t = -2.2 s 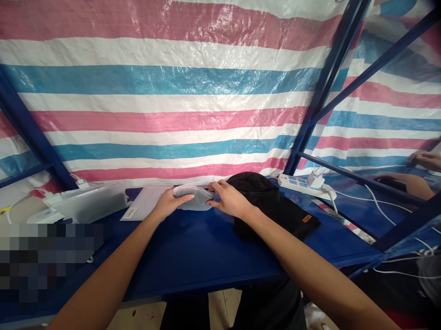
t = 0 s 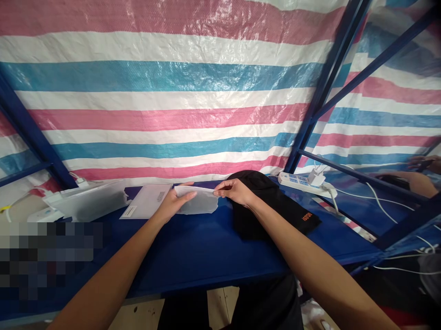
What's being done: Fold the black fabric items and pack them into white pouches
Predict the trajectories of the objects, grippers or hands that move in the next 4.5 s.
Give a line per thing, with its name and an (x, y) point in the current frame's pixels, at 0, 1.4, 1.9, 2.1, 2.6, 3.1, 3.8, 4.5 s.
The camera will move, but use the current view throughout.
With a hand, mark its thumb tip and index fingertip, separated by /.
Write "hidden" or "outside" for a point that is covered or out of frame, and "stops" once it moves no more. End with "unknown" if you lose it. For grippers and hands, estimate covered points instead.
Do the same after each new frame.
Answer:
frosted white pouch with black fabric inside: (197, 200) (170, 172) (111, 196) (117, 203) stops
black fabric hood: (265, 206) (265, 206) (265, 206) (265, 206) (265, 206) (265, 206) (261, 208) (256, 210)
left hand: (195, 193)/(194, 185) (173, 198)/(173, 197) unknown
right hand: (213, 193)/(215, 192) (186, 161)/(190, 163) (131, 180)/(134, 180) (136, 186)/(137, 185) (169, 186)/(169, 180) (229, 189)/(232, 185) (229, 186)/(235, 187) (229, 178)/(234, 177)

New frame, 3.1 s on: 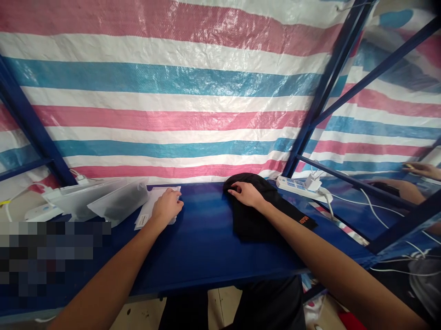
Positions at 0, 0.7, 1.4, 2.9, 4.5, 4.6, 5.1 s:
black fabric hood: (262, 210) (260, 210) (255, 212) (206, 220) (203, 250) (204, 232) (199, 213)
left hand: (179, 202)/(180, 196) (178, 203)/(181, 197) (194, 189)/(194, 189) (253, 239)/(264, 231) (189, 291)/(209, 270) (189, 255)/(199, 241) (194, 190)/(194, 190)
right hand: (228, 191)/(231, 187) (228, 188)/(234, 189) (228, 180)/(234, 179) (223, 190)/(227, 189) (212, 181)/(212, 184) (211, 180)/(210, 185) (202, 196)/(201, 178)

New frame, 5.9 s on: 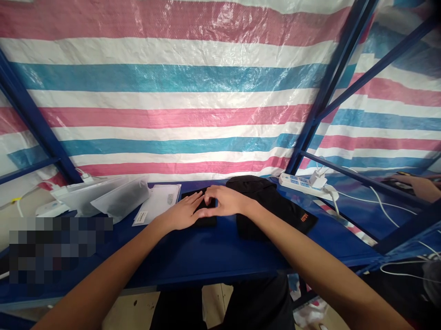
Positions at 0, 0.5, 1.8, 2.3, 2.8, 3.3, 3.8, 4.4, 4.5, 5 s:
black fabric hood: (203, 210) (208, 195) (201, 193) (214, 217) (209, 216) (206, 216) (205, 215) (202, 212) (202, 211) (203, 208)
left hand: (206, 210)/(208, 195) (201, 196)/(206, 186) (197, 187)/(196, 183) (203, 201)/(199, 201) (200, 204)/(206, 198) (198, 205)/(203, 202) (200, 204)/(200, 202) (200, 204)/(197, 203) (200, 205)/(198, 196) (197, 202)/(202, 195)
right hand: (203, 216)/(207, 204) (218, 180)/(218, 185) (214, 202)/(204, 197) (217, 199)/(214, 195) (211, 201)/(207, 200) (210, 204)/(210, 200) (211, 200)/(209, 199) (209, 202)/(208, 198) (211, 202)/(207, 198) (211, 200)/(210, 196)

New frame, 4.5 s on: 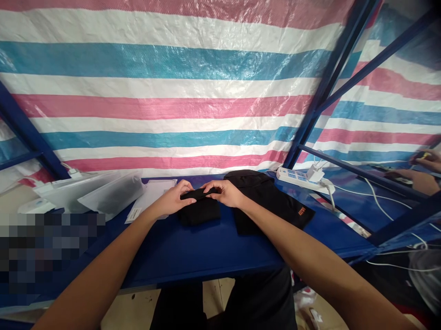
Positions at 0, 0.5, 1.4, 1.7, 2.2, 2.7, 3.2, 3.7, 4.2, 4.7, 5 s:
black fabric hood: (199, 206) (200, 203) (203, 200) (203, 201) (203, 195) (202, 195) (203, 191) (216, 172) (212, 177) stops
frosted white pouch: (151, 199) (151, 199) (151, 199) (151, 199) (151, 199) (151, 199) (151, 199) (156, 201) (156, 201) (155, 196) (162, 188)
left hand: (197, 200)/(196, 191) (194, 197)/(200, 190) (199, 201)/(196, 199) (202, 201)/(200, 193) (196, 204)/(197, 193) (198, 205)/(198, 193) (192, 195)/(200, 180) (172, 188)/(164, 191) (169, 196)/(165, 200) (163, 180)/(160, 181) (169, 182)/(166, 176)
right hand: (208, 197)/(204, 193) (208, 195)/(208, 191) (206, 198)/(203, 190) (207, 203)/(203, 193) (206, 206)/(201, 190) (203, 209)/(198, 188) (202, 202)/(198, 185) (219, 179)/(221, 169) (215, 184)/(216, 173) stops

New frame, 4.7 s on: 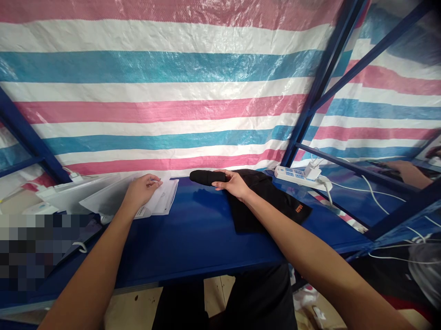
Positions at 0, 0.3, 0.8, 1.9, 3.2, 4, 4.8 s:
black fabric hood: (209, 177) (210, 177) (211, 172) (196, 188) (204, 183) (199, 189) (195, 182)
frosted white pouch: (154, 197) (160, 189) (167, 190) (173, 187) (180, 190) (183, 192) (187, 187)
left hand: (162, 182)/(159, 183) (167, 183)/(165, 178) (180, 185)/(174, 180) (181, 196)/(187, 177) (191, 211)/(193, 176) (192, 202)/(196, 180) (188, 189)/(195, 181)
right hand: (213, 184)/(213, 173) (213, 184)/(214, 172) (214, 180)/(216, 170) (205, 194)/(202, 181) (204, 188)/(205, 177) (203, 192)/(202, 183) (200, 195)/(196, 184)

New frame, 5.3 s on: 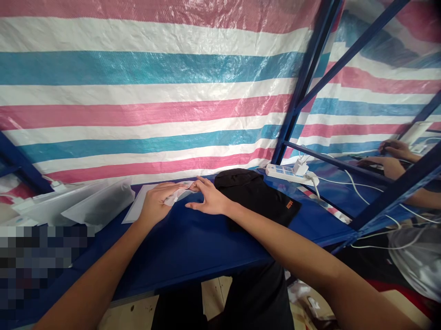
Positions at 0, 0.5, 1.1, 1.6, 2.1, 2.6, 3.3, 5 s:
frosted white pouch: (179, 192) (182, 195) (186, 194) (185, 192) (195, 193) (197, 192) (188, 191) (102, 204)
left hand: (181, 192)/(187, 187) (178, 183)/(181, 181) (183, 189)/(184, 184) (181, 185)/(180, 182) (184, 187)/(186, 186) (190, 196)/(197, 191) (177, 185)/(180, 188) unknown
right hand: (187, 207)/(189, 191) (196, 186)/(194, 185) (198, 186)/(199, 184) (198, 188)/(197, 184) (203, 177)/(203, 175) (186, 201)/(179, 195) (209, 178)/(209, 177) (132, 186)/(136, 180)

